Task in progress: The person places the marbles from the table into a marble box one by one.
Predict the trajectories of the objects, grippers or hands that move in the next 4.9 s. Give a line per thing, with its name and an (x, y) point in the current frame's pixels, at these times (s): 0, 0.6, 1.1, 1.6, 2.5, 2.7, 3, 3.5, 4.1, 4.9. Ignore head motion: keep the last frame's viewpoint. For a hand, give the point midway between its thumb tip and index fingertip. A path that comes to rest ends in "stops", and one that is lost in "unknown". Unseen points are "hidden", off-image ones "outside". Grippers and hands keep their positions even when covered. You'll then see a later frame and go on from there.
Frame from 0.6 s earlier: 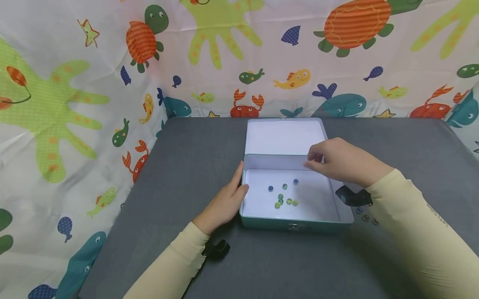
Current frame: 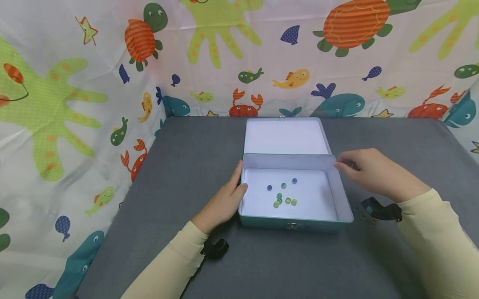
blue glass marble: (358, 209) (358, 209) (358, 209) (358, 208) (357, 187) (353, 178) (343, 167) (314, 161) (292, 168) (287, 184)
right hand: (333, 169) (351, 188) (353, 205) (357, 208) (357, 188) (353, 179) (342, 169) (316, 163) (292, 170) (289, 184)

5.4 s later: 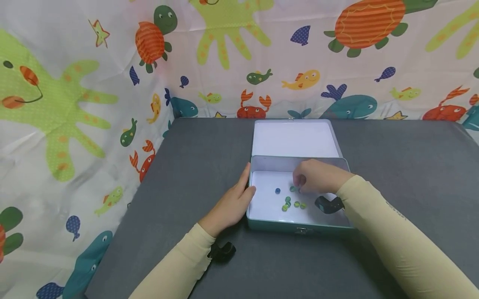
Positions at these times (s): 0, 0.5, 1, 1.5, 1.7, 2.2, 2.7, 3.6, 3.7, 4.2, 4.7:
reddish glass marble: (378, 223) (378, 223) (378, 223) (378, 223) (378, 223) (378, 223) (378, 223) (374, 215) (373, 213) (373, 188) (348, 172)
right hand: (300, 189) (301, 186) (313, 181) (334, 178) (346, 180) (368, 194) (375, 216) (372, 215) (372, 213) (371, 189) (347, 173)

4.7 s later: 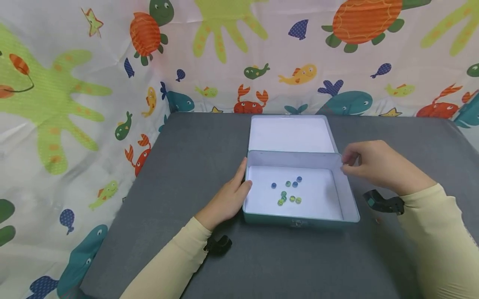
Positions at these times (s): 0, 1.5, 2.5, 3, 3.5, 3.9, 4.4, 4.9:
reddish glass marble: (343, 167) (284, 175) (286, 183) stops
right hand: (342, 169) (285, 175) (280, 173) (293, 168) (324, 172) (348, 182) (365, 198) (374, 222)

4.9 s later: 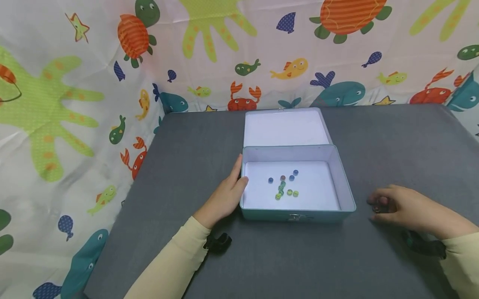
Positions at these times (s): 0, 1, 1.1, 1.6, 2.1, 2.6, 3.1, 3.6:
reddish glass marble: (376, 209) (371, 198) (370, 195) (357, 174) (326, 162) (298, 156) (280, 165) (279, 174)
right hand: (369, 212) (370, 200) (369, 197) (356, 177) (324, 166) (297, 160) (279, 169) (280, 173)

